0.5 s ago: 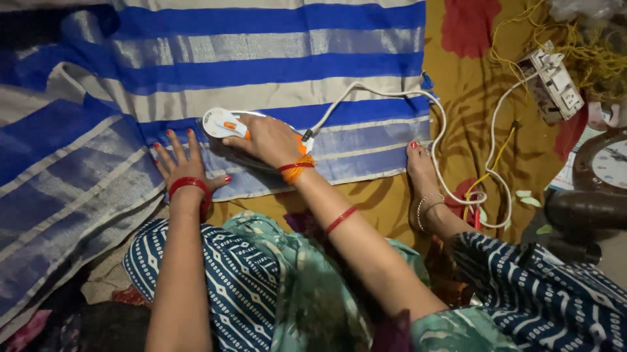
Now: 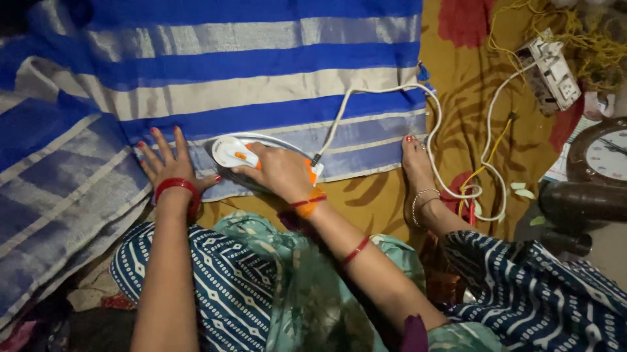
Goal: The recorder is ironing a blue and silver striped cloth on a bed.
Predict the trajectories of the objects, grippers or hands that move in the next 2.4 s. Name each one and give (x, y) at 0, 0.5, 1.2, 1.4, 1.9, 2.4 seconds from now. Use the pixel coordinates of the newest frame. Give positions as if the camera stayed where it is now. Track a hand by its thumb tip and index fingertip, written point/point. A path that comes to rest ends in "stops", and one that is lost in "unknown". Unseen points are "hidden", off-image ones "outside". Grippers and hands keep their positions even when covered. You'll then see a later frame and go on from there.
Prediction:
white and orange electric iron: (263, 161) (258, 168) (263, 150) (275, 169) (274, 147) (279, 152)
left hand: (220, 183)/(174, 127) (220, 173)/(179, 133) (234, 180)/(215, 145) (239, 183)/(217, 147) (236, 180)/(215, 147) (230, 181)/(209, 150)
right hand: (234, 171)/(250, 147) (242, 171)/(250, 145) (244, 140)/(261, 124) (258, 160)/(277, 147) (257, 134)/(276, 124) (263, 142)/(280, 129)

